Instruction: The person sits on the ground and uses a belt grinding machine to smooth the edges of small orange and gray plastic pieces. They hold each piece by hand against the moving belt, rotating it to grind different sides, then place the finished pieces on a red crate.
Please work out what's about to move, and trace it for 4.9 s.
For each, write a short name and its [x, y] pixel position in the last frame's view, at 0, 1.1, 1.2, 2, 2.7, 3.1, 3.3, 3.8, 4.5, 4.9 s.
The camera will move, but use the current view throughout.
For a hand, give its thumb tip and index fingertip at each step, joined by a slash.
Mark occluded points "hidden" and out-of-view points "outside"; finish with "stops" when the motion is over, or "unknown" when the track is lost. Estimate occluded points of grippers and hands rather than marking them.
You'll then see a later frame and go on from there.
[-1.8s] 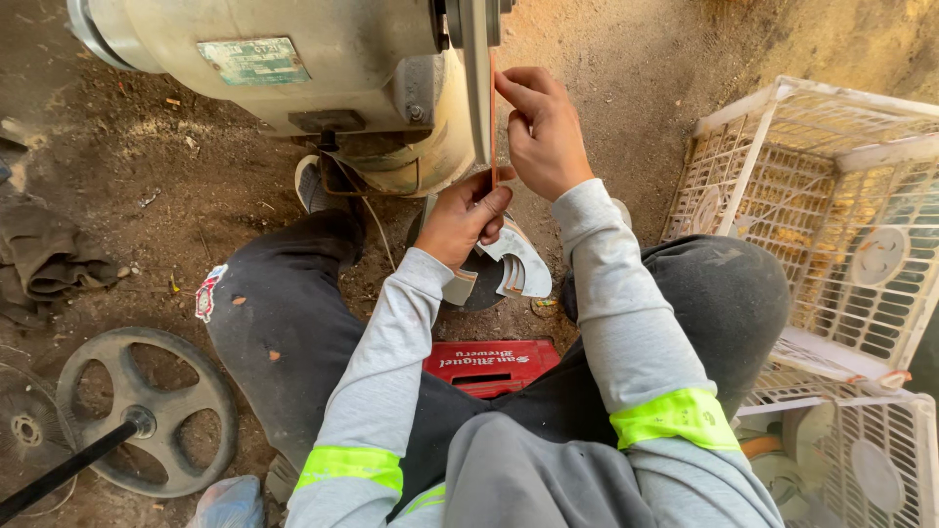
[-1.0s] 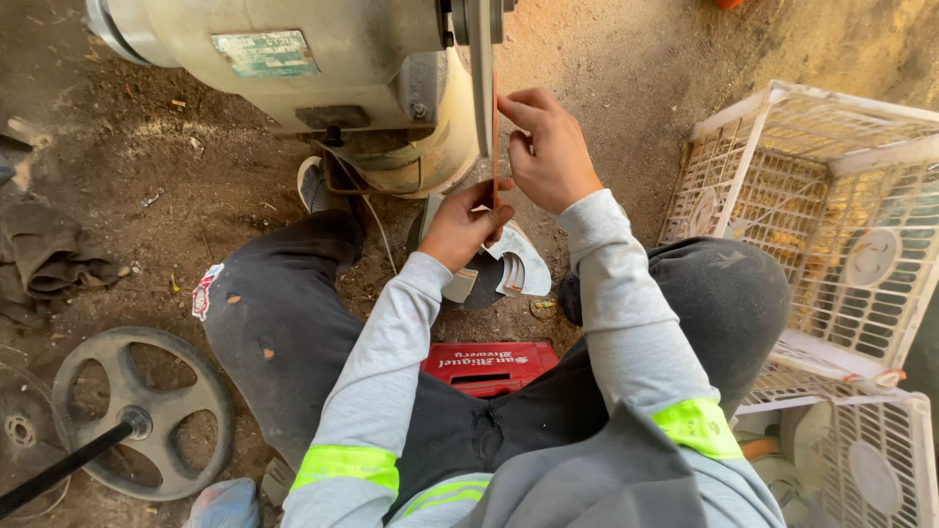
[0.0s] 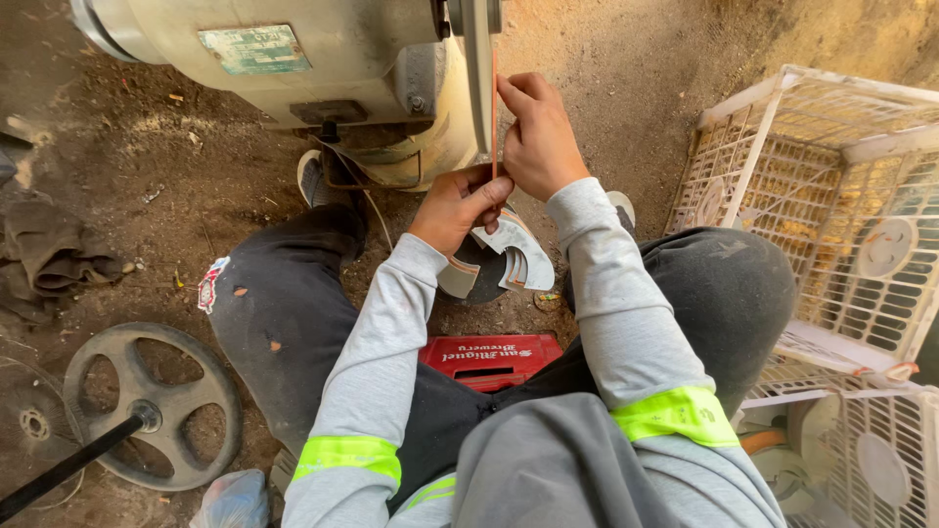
curved orange piece: [494, 129] [490, 126] [491, 137] [531, 183] [522, 209] [519, 199] [510, 160] [495, 120] [494, 152] [490, 148]
left hand: [507, 183]/[506, 201] [503, 186]/[503, 200] [500, 193]/[499, 209] [524, 245]/[512, 218] [561, 281]/[529, 260] [519, 269]/[486, 187] [530, 238]/[507, 195] [525, 189]/[518, 173] [528, 221]/[502, 188] [525, 223]/[506, 198]
right hand: [522, 125]/[496, 78] [518, 131]/[493, 78] [519, 142]/[492, 87] [556, 171]/[527, 153] [543, 250]/[520, 195] [548, 194]/[538, 164] [538, 126]/[523, 118] [533, 130]/[497, 80] [523, 136]/[500, 118] [521, 144]/[490, 114]

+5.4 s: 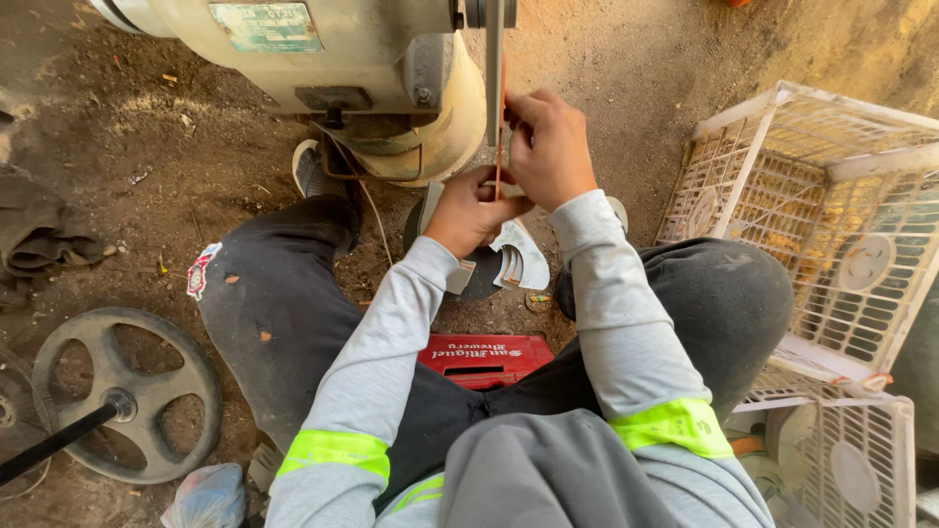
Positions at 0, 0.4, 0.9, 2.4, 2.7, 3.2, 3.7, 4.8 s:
curved orange piece: [500, 135] [500, 177] [521, 179] [507, 114] [503, 129] [512, 135] [498, 138] [502, 165]
left hand: [529, 203]/[518, 188] [521, 247]/[496, 213] [528, 255]/[504, 206] [517, 182]/[517, 155] [510, 214]/[511, 183] [517, 217]/[510, 179] [508, 214]/[510, 197] [512, 250]/[512, 233]
right hand: [528, 123]/[504, 91] [533, 165]/[513, 157] [544, 172]/[532, 146] [532, 124]/[507, 65] [532, 164]/[508, 99] [544, 131]/[517, 100] [523, 158]/[504, 101] [531, 194]/[496, 136]

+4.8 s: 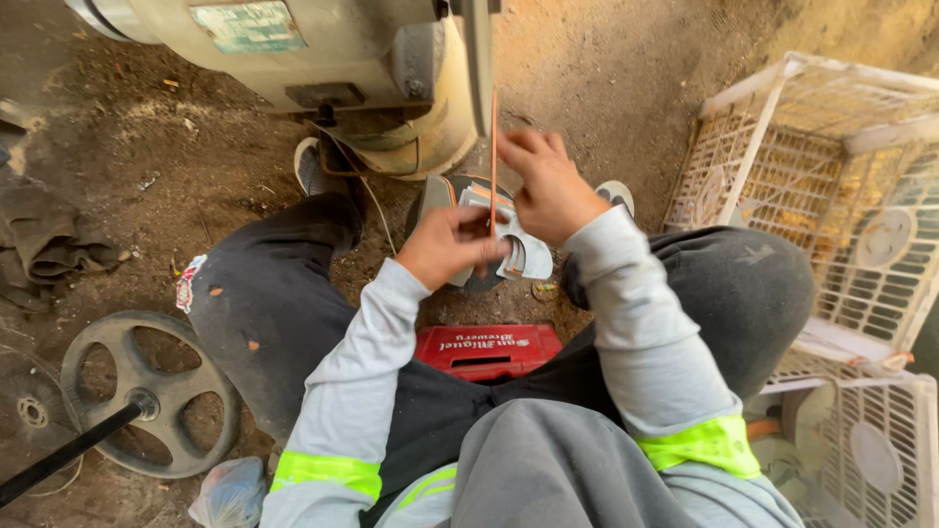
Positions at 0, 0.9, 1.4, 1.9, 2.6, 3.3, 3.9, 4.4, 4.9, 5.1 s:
curved orange piece: [493, 164] [506, 130] [488, 155] [491, 140] [491, 130] [498, 139] [540, 172] [507, 132] [499, 121] [501, 186]
left hand: [506, 252]/[508, 233] [515, 201]/[514, 171] [507, 222]/[502, 195] [502, 200]/[514, 184] [498, 190]/[513, 173] [508, 208]/[509, 174] [499, 223]/[459, 162] [518, 205]/[514, 172] [504, 195]/[513, 182] [492, 241]/[487, 206]
right hand: [524, 193]/[485, 135] [534, 107]/[514, 92] [523, 156]/[492, 136] [520, 131]/[488, 101] [526, 125]/[494, 89] [527, 114]/[503, 97] [541, 174]/[550, 160] [526, 124]/[514, 105] [517, 141]/[498, 97] [536, 191]/[509, 182]

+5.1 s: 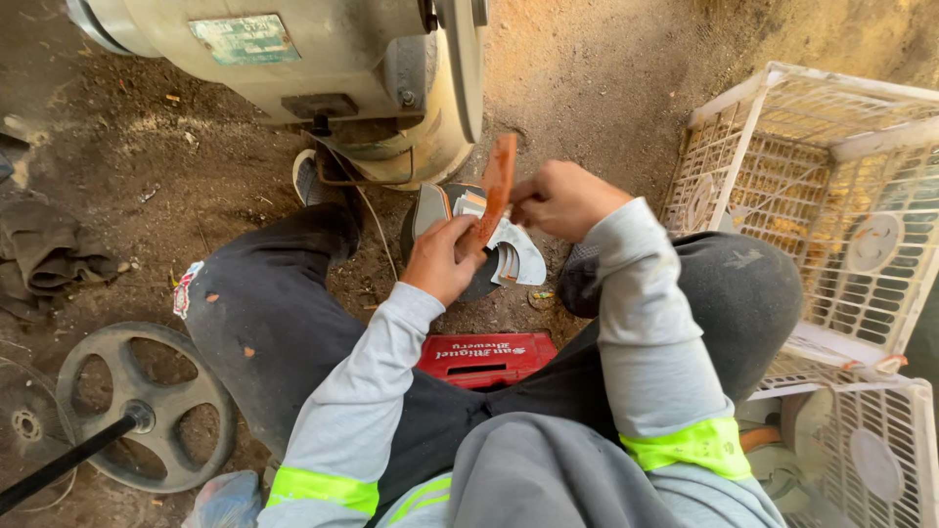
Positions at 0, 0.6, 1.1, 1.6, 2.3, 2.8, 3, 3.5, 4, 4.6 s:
curved orange piece: [496, 194] [489, 117] [508, 184] [517, 237] [513, 189] [520, 198] [523, 207] [557, 163] [510, 265] [501, 249]
stack of curved white and gray pieces: [518, 246] [518, 246] [518, 246] [501, 247] [500, 233] [500, 246] [502, 260] [504, 276] [501, 266] [489, 260]
stack of curved gray pieces: [430, 216] [430, 216] [430, 216] [426, 244] [429, 195] [429, 195] [429, 195] [429, 195] [429, 195] [416, 318]
left hand: [488, 249]/[483, 214] [504, 191]/[506, 163] [492, 261]/[482, 219] [439, 234]/[416, 204] [473, 243]/[461, 196] [480, 263]/[475, 242] [478, 272]/[473, 250] [491, 305]/[494, 297] [469, 261]/[474, 246] [475, 258]/[472, 237]
right hand: [530, 199]/[504, 190] [513, 126]/[490, 89] [524, 188]/[513, 182] [533, 218]/[509, 204] [570, 155]/[567, 150] [525, 232]/[532, 216] [534, 223]/[535, 218] [565, 173]/[571, 172] [535, 270]/[538, 258] [510, 272]/[532, 246]

